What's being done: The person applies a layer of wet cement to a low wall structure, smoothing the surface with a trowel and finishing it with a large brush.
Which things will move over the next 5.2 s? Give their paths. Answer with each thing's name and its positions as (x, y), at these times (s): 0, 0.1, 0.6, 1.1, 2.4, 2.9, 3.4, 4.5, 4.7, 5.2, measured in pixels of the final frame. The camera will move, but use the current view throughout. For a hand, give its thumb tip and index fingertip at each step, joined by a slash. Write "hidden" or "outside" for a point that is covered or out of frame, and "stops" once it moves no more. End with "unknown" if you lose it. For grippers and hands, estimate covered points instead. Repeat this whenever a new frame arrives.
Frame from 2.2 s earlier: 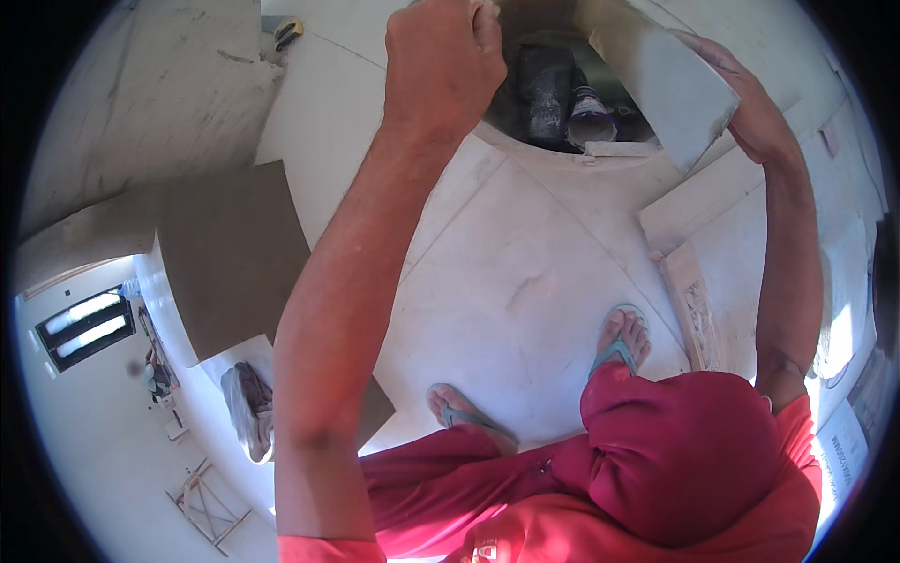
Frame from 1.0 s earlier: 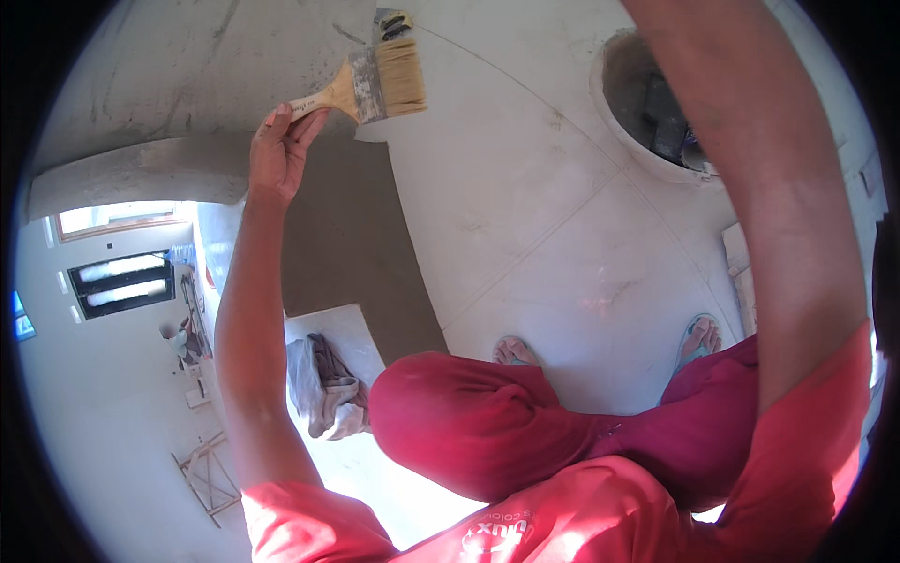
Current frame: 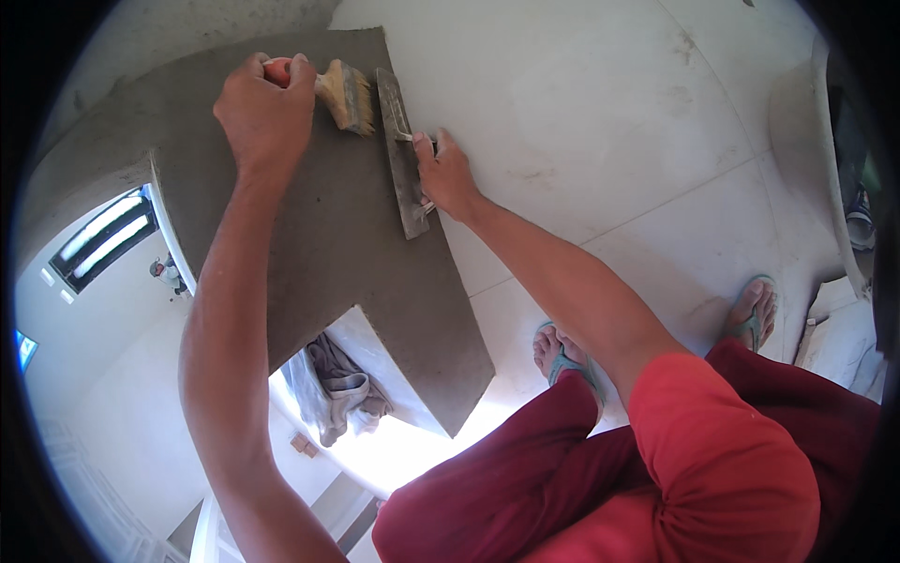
wide wooden-handled paintbrush: (332, 90) (310, 88) (167, 114) (161, 119) (331, 99) (181, 179) (204, 152) (212, 271) (223, 260) (222, 273)
rectangular steel finishing trowel: (402, 152) (401, 153) (386, 134) (393, 176) (422, 242) (345, 161) (359, 173) (343, 142) (344, 218) (366, 139)
left hand: (301, 61)/(287, 80) (273, 65)/(259, 83) (92, 196)/(113, 177) (97, 208)/(117, 177) (295, 64)/(283, 81) (114, 255)/(136, 242) (121, 223)/(149, 215) (132, 330)/(156, 336) (152, 318)/(169, 303) (159, 327)/(169, 306)
right hand: (417, 133)/(427, 153) (414, 134)/(424, 155) (395, 131)/(415, 146) (398, 161)/(417, 165) (430, 243)/(448, 241) (355, 166)/(380, 161) (363, 158)/(388, 152) (345, 138)/(373, 140) (346, 205)/(371, 195) (361, 126)/(388, 133)

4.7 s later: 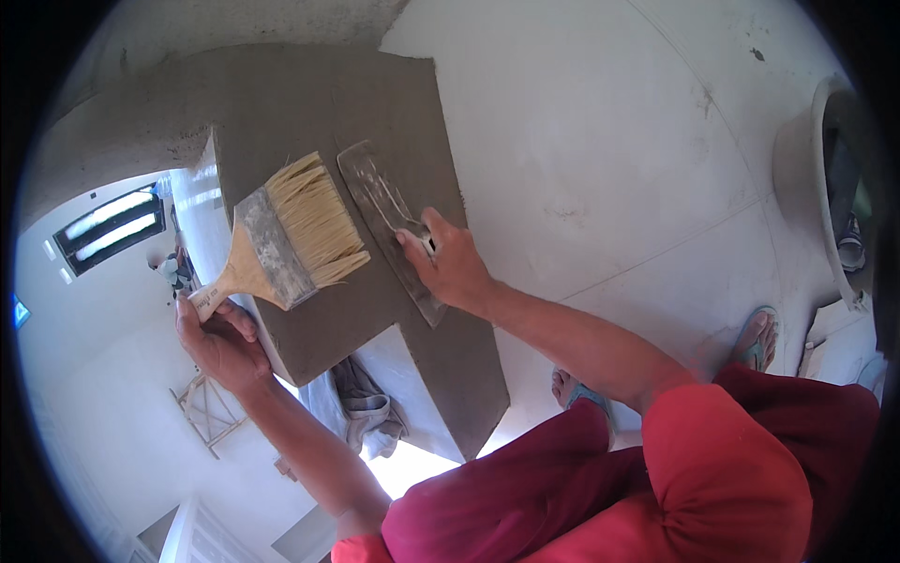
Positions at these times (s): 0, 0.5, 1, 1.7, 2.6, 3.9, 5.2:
wide wooden-handled paintbrush: (263, 256) (258, 270) (255, 284) (234, 263) (484, 320) (372, 367) (205, 319)
rectangular steel finishing trowel: (392, 232) (416, 159) (306, 139) (429, 169) (489, 192) (452, 282) (429, 128)
left hand: (176, 303)/(196, 290) (180, 314)/(195, 294) (180, 321)/(198, 305) (169, 314)/(192, 300) (442, 332)/(443, 354) (275, 431)/(299, 440) (190, 388)/(224, 402)
right hand: (398, 220)/(420, 214) (414, 146)/(436, 156) (308, 126)/(339, 126) (430, 155)/(449, 170) (489, 175)/(507, 191) (458, 281)/(477, 275) (428, 105)/(446, 125)

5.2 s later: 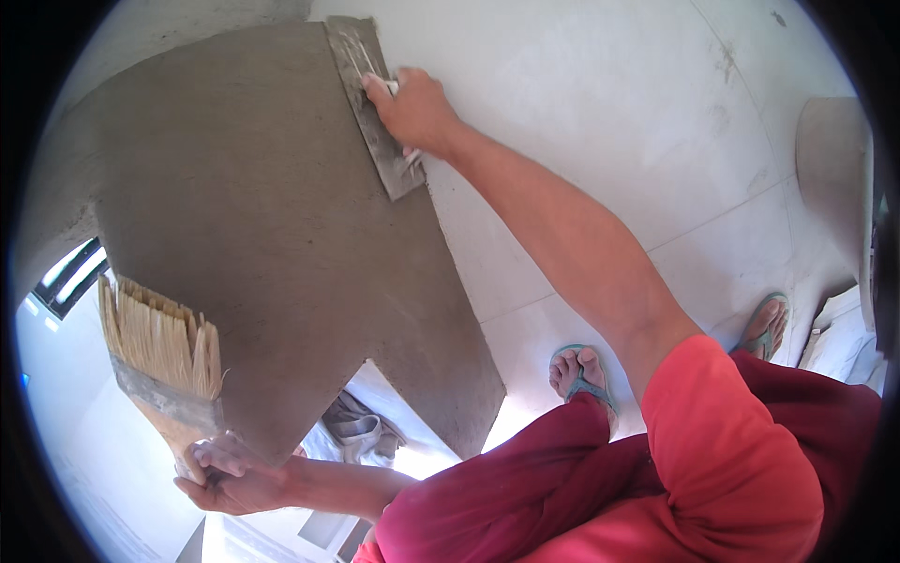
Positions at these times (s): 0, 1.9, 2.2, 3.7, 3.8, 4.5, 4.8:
wide wooden-handled paintbrush: (169, 401) (167, 362) (392, 391) (168, 379) (164, 382) (155, 392) (148, 381)
rectangular steel finishing trowel: (373, 107) (452, 345) (491, 181) (413, 204) (426, 268) (433, 317) (387, 160)
left hand: (180, 479)/(215, 482) (183, 482)/(198, 446) (313, 470)/(343, 468) (183, 494)/(193, 473) (179, 490)/(188, 466) (180, 465)/(192, 445) (177, 461)/(191, 439)
right hand: (366, 80)/(394, 98) (457, 347)/(470, 330) (503, 174)/(524, 187) (411, 187)/(432, 197) (431, 267)/(450, 258) (444, 320)/(458, 310) (381, 162)/(410, 167)

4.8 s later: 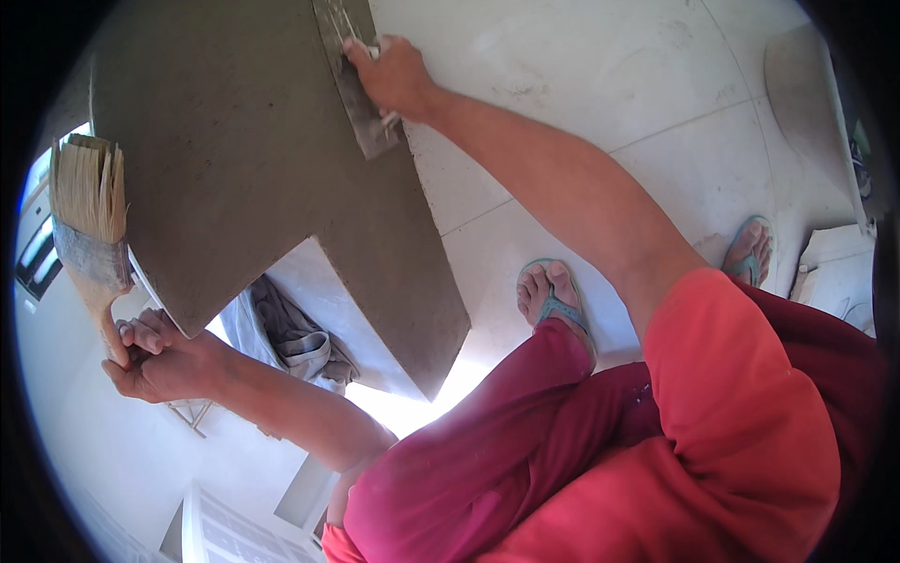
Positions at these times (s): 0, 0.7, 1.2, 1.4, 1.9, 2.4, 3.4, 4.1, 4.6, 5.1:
wide wooden-handled paintbrush: (93, 265) (102, 245) (100, 246) (93, 264) hidden (828, 85) hidden (434, 366) (406, 455) (369, 462)
rectangular steel finishing trowel: (354, 68) (377, 162) (393, 175) (366, 82) (689, 181) (724, 250) (694, 267) (544, 278) (448, 292) (420, 297)
right hand: (347, 65)/(376, 79) (384, 168)/(409, 171) (394, 162)/(419, 162) (363, 65)/(393, 82) (694, 199)/(722, 167) (718, 282)/(734, 244) (706, 271)/(706, 258) (535, 278)/(559, 259) (451, 289)/(458, 286) (426, 295)/(437, 292)

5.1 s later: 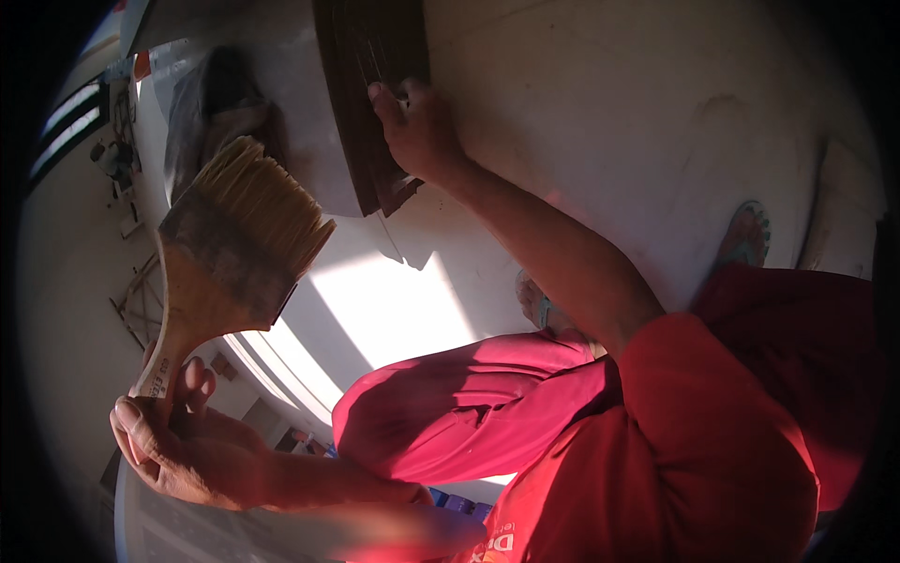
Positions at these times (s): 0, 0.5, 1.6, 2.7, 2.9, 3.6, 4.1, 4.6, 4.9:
wide wooden-handled paintbrush: (222, 274) (213, 289) (213, 287) (271, 230) (319, 179) (392, 136) (206, 186) (226, 186) (225, 180)
rectangular steel finishing trowel: (380, 120) (376, 153) (400, 80) (410, 122) (412, 22) (436, 46) (395, 41) (402, 41) (399, 80)
left hand: (123, 398)/(154, 379) (121, 432)/(157, 409) (120, 406)/(150, 391) (144, 320)/(184, 308) (192, 219)/(226, 229) (370, 130)/(351, 157) (89, 338)/(141, 334) (108, 322)/(158, 317) (101, 325)/(144, 305)
right hand: (387, 110)/(403, 126) (372, 121)/(397, 133) (403, 65)/(420, 71) (408, 99)/(427, 98) outside/(420, 13) (440, 19)/(450, 50) (394, 17)/(416, 32) (396, 3)/(420, 18) (392, 45)/(411, 53)

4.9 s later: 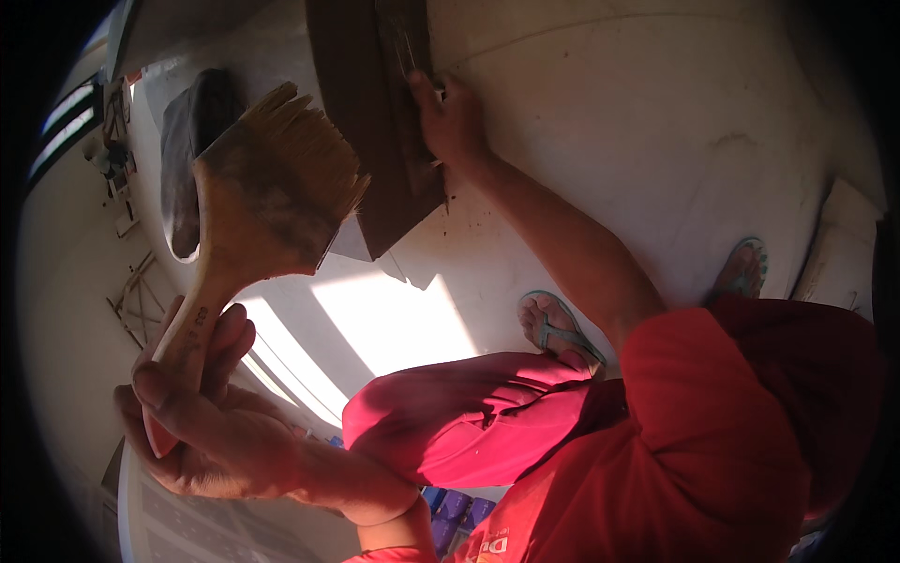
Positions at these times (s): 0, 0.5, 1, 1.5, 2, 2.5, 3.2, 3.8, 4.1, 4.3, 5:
wide wooden-handled paintbrush: (259, 214) (247, 246) (228, 244) (245, 196) hidden hidden hidden outside hidden hidden hidden
rectangular steel finishing trowel: (413, 101) (421, 137) outside outside outside outside outside hidden hidden hidden hidden
left hand: (136, 367)/(176, 340) (143, 389)/(186, 373) (143, 379)/(182, 349) (145, 331)/(182, 315) unknown
right hand: (409, 68)/(424, 73) (427, 109)/(441, 115) outside outside outside outside outside unknown

